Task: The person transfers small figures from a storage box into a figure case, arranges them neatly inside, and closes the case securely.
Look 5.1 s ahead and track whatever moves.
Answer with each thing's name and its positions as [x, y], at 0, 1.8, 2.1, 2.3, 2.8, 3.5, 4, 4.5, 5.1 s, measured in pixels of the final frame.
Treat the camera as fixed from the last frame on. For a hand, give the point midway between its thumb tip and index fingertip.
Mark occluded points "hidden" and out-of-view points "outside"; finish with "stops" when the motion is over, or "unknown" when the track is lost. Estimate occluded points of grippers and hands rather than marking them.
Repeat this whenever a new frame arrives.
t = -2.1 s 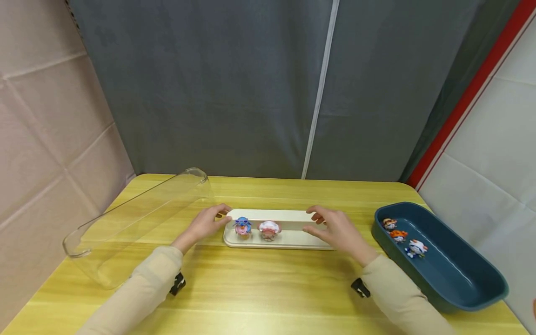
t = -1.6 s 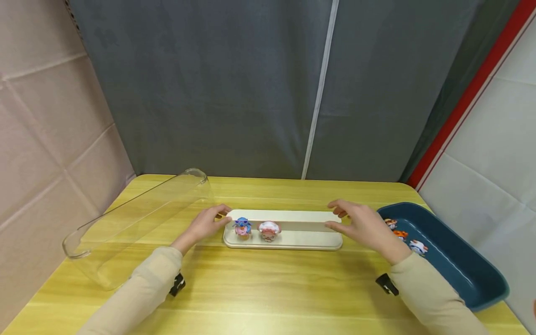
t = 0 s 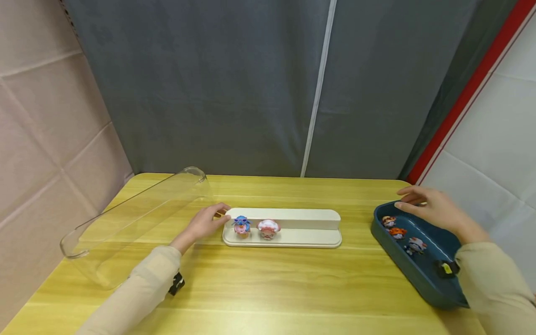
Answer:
small figure with brown and gold hat: [389, 221] [388, 221] [387, 220] [387, 220] [387, 220] [395, 212] [395, 205] [384, 201] [358, 204]
right hand: [400, 202] [394, 220] [391, 220] [390, 220] [390, 220] [399, 208] [400, 201] [387, 199] [361, 201]

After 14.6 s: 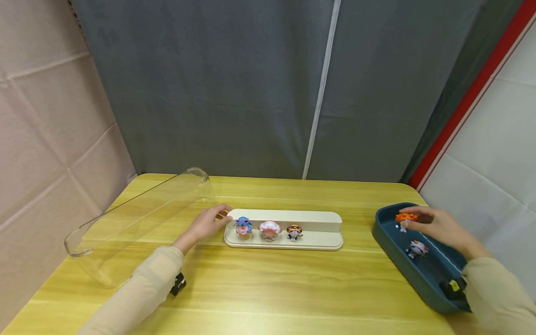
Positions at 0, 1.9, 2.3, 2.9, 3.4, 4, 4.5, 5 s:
small figure with orange hat: [405, 221] [349, 219] [335, 223] [321, 231] [317, 232] stops
right hand: [405, 219] [347, 218] [333, 223] [318, 231] [313, 232] [311, 233] [312, 233] [317, 232]

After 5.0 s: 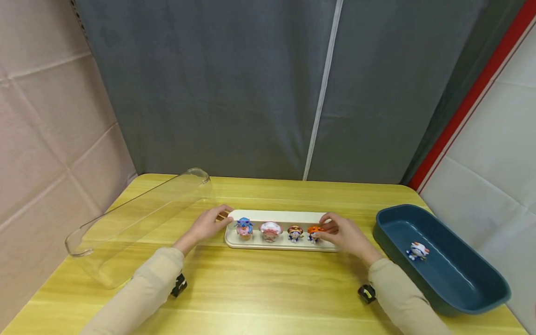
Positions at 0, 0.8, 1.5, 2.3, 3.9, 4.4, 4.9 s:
right hand: [318, 233] [340, 229] [382, 224] [420, 220] [421, 250] [420, 250] [420, 242]

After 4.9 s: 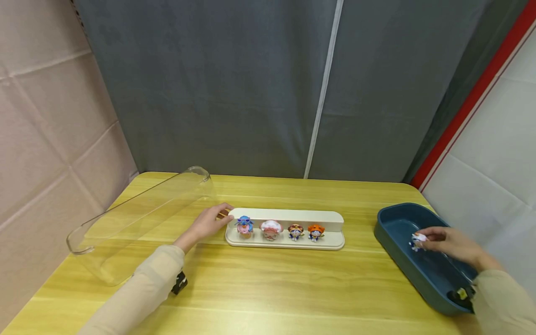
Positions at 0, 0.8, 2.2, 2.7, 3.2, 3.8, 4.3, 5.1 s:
small figure with white hat: [418, 241] [418, 226] [374, 218] [358, 223] [347, 226] [336, 231] [333, 234] [331, 232]
right hand: [421, 241] [420, 225] [374, 217] [359, 223] [346, 226] [337, 231] stops

